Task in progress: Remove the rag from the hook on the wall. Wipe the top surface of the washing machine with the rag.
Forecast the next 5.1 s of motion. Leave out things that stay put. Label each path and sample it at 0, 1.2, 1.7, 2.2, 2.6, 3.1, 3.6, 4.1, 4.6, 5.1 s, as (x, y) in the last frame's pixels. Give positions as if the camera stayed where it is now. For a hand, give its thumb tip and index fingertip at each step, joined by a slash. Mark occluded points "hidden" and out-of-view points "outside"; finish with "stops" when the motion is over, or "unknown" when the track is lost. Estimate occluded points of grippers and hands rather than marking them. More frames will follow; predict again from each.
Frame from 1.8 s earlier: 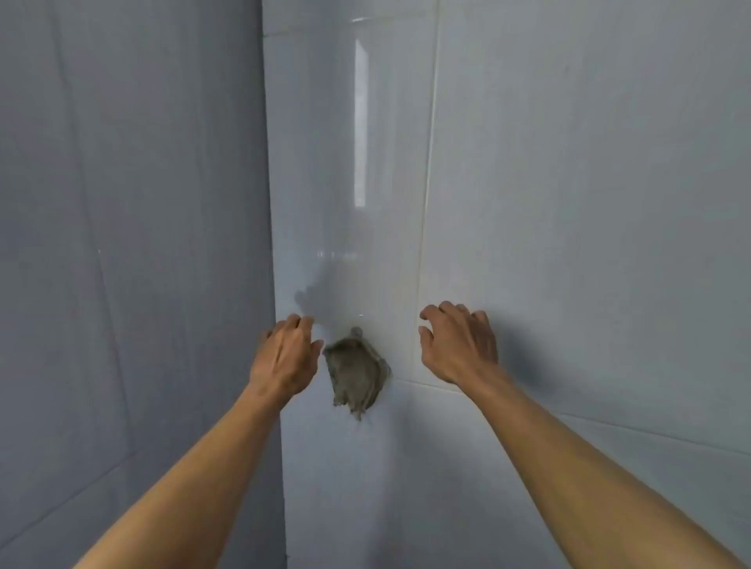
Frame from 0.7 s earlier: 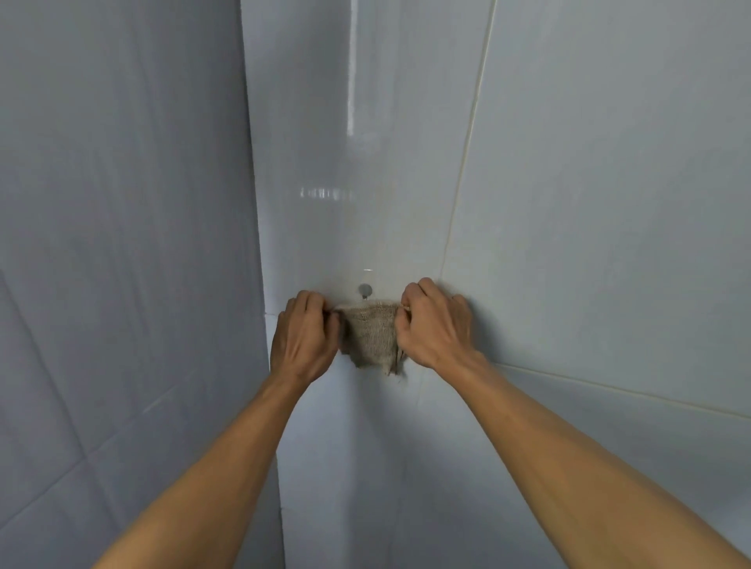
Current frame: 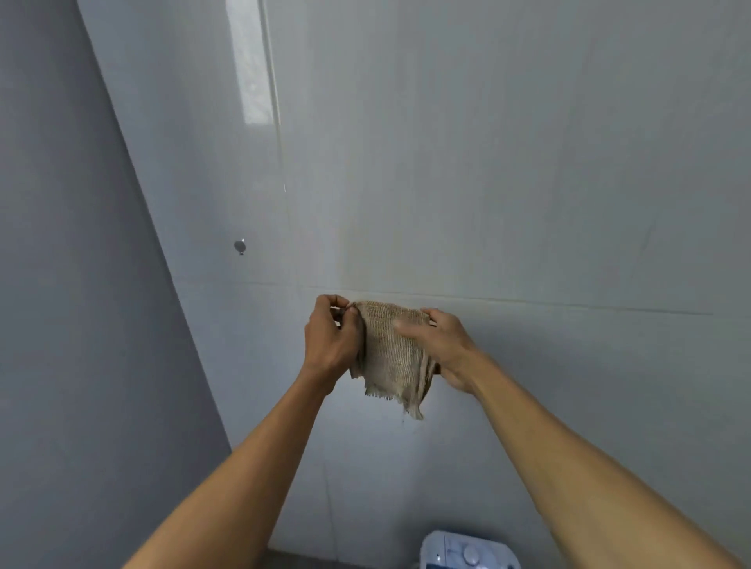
beige frayed rag: (393, 353) outside outside outside outside outside (423, 560) (426, 552) (430, 566) outside
left hand: (350, 305)/(348, 303) (463, 568)/(459, 568) outside outside outside stops
right hand: (392, 325)/(402, 321) outside outside outside outside/(478, 568) outside outside/(422, 554) (445, 563)/(426, 542) outside/(425, 557) outside/(435, 565)

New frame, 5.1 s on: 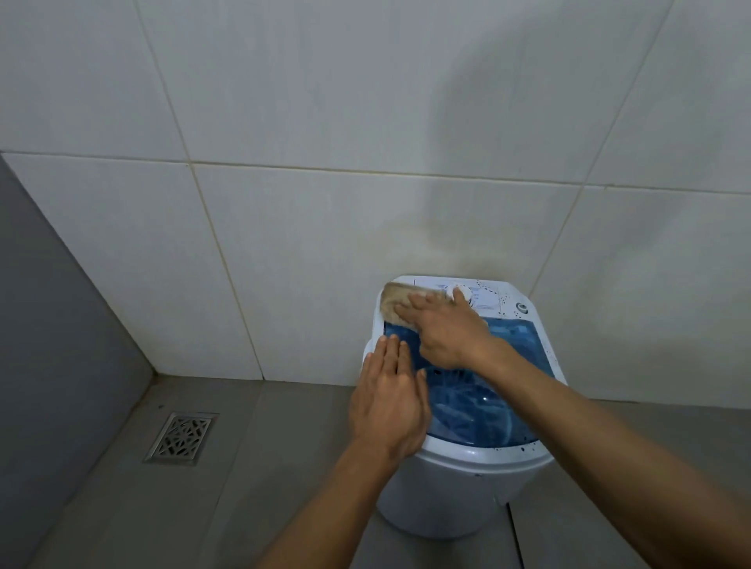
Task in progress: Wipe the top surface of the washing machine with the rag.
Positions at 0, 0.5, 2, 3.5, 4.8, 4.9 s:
beige frayed rag: (402, 303) (399, 281) (369, 329) (471, 281) (432, 278) (428, 277)
right hand: (428, 335)/(397, 301) (420, 309)/(394, 278) (390, 317)/(373, 326) (492, 268)/(462, 278) (461, 276)/(435, 281) (451, 276)/(428, 283)

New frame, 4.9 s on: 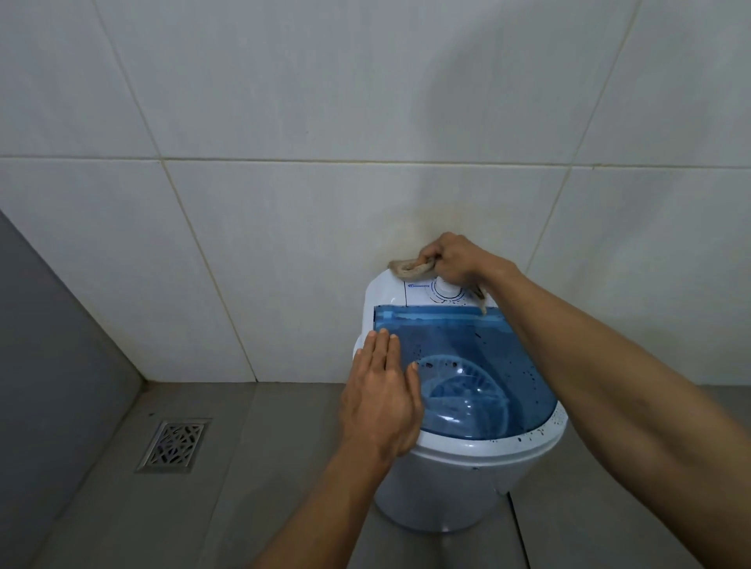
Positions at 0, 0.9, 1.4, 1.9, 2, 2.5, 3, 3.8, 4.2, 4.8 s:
beige frayed rag: (417, 269) (481, 284) (460, 274) (461, 265) (462, 264) (494, 291) (498, 285) (500, 295) (497, 311) (505, 329)
right hand: (440, 266)/(416, 274) (483, 288)/(486, 286) (472, 274)/(460, 263) (460, 255)/(466, 262) (459, 255)/(467, 264) (502, 292)/(500, 272) (506, 283)/(510, 270) (513, 293)/(518, 280) (507, 311)/(505, 293) (515, 332)/(508, 310)

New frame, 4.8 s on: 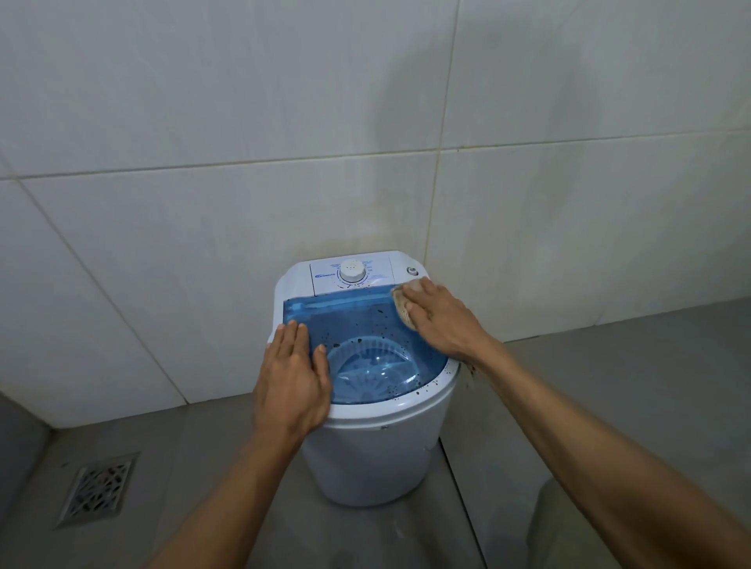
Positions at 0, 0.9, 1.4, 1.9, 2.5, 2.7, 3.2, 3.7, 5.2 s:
beige frayed rag: (405, 302) (419, 315) (425, 345) (433, 326) (426, 342) (413, 375) (391, 390) (367, 397) (357, 297)
right hand: (411, 303)/(406, 284) (425, 310)/(427, 293) (435, 351)/(426, 328) (447, 322)/(440, 305) (441, 338)/(435, 317) (425, 378)/(421, 352) (397, 394)/(389, 373) (366, 404)/(361, 383) (340, 309)/(333, 294)

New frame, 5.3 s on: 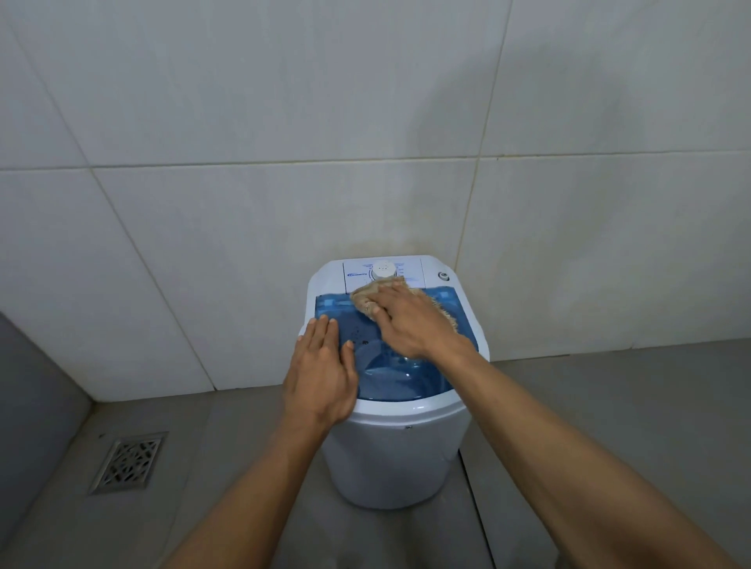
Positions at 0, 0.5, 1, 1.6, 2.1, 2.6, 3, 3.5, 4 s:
beige frayed rag: (385, 296) (412, 270) (350, 274) (401, 287) (411, 268) (400, 273) (399, 274) (411, 276) (411, 284)
left hand: (344, 340)/(332, 335) (346, 338)/(330, 316) stops
right hand: (374, 305)/(368, 291) (416, 278)/(411, 270) (363, 271)/(356, 270) (412, 288)/(398, 285) (361, 266)/(358, 275) (371, 285)/(371, 263) (366, 286)/(365, 266) (353, 277)/(348, 277) (397, 289)/(385, 282)

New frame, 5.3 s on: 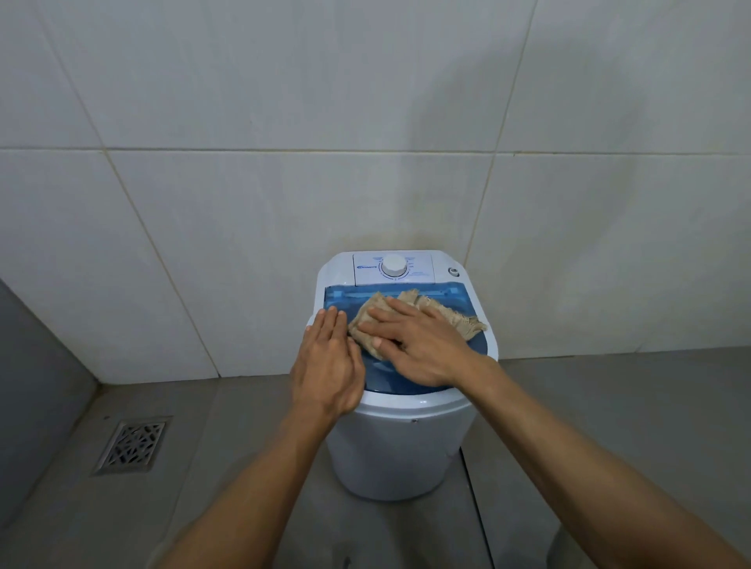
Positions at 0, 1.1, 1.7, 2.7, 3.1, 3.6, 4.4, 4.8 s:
beige frayed rag: (406, 314) (424, 330) (424, 347) (414, 351) (395, 354) (393, 353) (402, 351) (424, 344)
right hand: (376, 337)/(359, 319) (435, 333)/(422, 318) (444, 340)/(404, 337) (420, 347)/(398, 347) (406, 352)/(384, 348) (403, 353)/(384, 344) (407, 352)/(397, 342) (442, 355)/(423, 335)

